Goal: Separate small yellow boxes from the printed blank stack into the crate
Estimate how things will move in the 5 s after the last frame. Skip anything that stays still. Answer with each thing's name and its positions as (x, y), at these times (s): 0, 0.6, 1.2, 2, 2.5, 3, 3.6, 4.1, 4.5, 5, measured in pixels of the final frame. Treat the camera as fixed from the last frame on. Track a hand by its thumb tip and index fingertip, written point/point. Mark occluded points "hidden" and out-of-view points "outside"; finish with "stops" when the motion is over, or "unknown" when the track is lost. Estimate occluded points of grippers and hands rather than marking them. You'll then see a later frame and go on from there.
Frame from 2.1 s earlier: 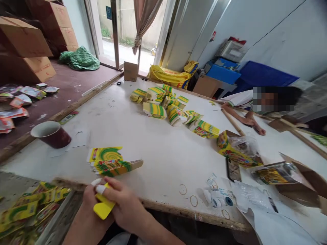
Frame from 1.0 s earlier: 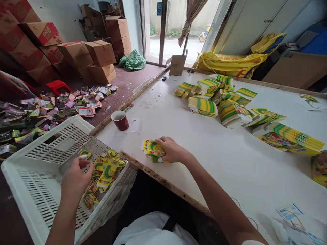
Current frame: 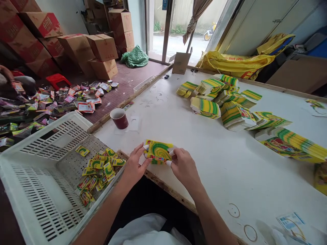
small yellow printed box: (158, 151) (141, 169) (150, 169) (154, 198) (164, 183) (163, 186) (156, 181) (142, 170) hidden hidden
left hand: (149, 158)/(147, 147) (133, 160)/(145, 155) (145, 169)/(150, 157) (156, 208)/(157, 160) (162, 195)/(163, 169) (159, 200)/(164, 177) (157, 189)/(155, 173) (141, 177)/(136, 160) (130, 171)/(126, 162) (152, 181)/(150, 165)
right hand: (173, 160)/(171, 159) (153, 181)/(159, 174) (155, 178)/(156, 171) (172, 190)/(162, 197) (175, 176)/(159, 172) (166, 180)/(156, 162) (164, 186)/(156, 175) (166, 169)/(169, 153) (177, 161)/(170, 149) (170, 167)/(172, 156)

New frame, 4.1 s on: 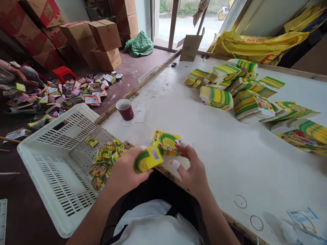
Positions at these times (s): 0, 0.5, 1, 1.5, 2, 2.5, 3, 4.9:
small yellow printed box: (166, 141) (165, 140) (163, 144) (151, 160) (153, 179) (168, 178) (165, 170) hidden
small yellow printed box: hidden hidden hidden (166, 139) (166, 139) (166, 139) (166, 139) (146, 159)
left hand: (147, 166)/(142, 150) (137, 161)/(132, 152) (159, 170)/(156, 155) unknown
right hand: (172, 160)/(176, 144) (183, 153)/(176, 141) (176, 158)/(179, 147) (158, 175)/(161, 164) (172, 176)/(159, 181) (165, 167)/(158, 154) (171, 171)/(167, 153) (152, 174)/(154, 165)

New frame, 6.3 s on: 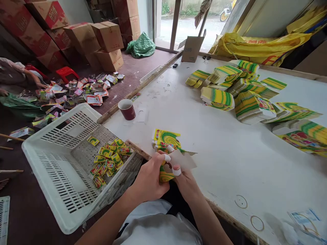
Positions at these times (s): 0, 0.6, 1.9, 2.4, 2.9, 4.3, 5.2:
small yellow printed box: (169, 170) (159, 165) hidden hidden hidden hidden hidden
small yellow printed box: (167, 139) (167, 139) (167, 140) (147, 158) (157, 167) (163, 165) hidden
small yellow printed box: hidden hidden hidden (167, 139) (167, 139) (167, 139) (162, 153)
left hand: (164, 179)/(168, 159) (159, 173)/(158, 159) (146, 167)/(142, 157) (140, 153)/(148, 149) (129, 157)/(150, 143) (160, 174)/(160, 157) (165, 170)/(157, 150)
right hand: (173, 164)/(161, 148) (169, 168)/(160, 158) (182, 150)/(181, 140) (152, 178)/(156, 165) (178, 164)/(169, 167) (172, 173)/(166, 166) (170, 164)/(174, 150)

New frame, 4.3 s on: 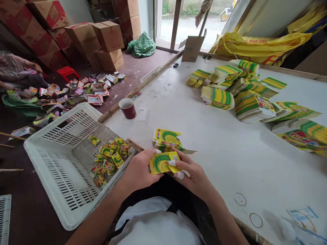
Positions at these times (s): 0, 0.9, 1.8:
small yellow printed box: (168, 137) (162, 151) (165, 163)
left hand: (160, 172)/(160, 155) (165, 167)/(157, 148) (171, 182)/(166, 152)
right hand: (172, 170)/(166, 164) (170, 162)/(174, 148) (176, 166)/(171, 164)

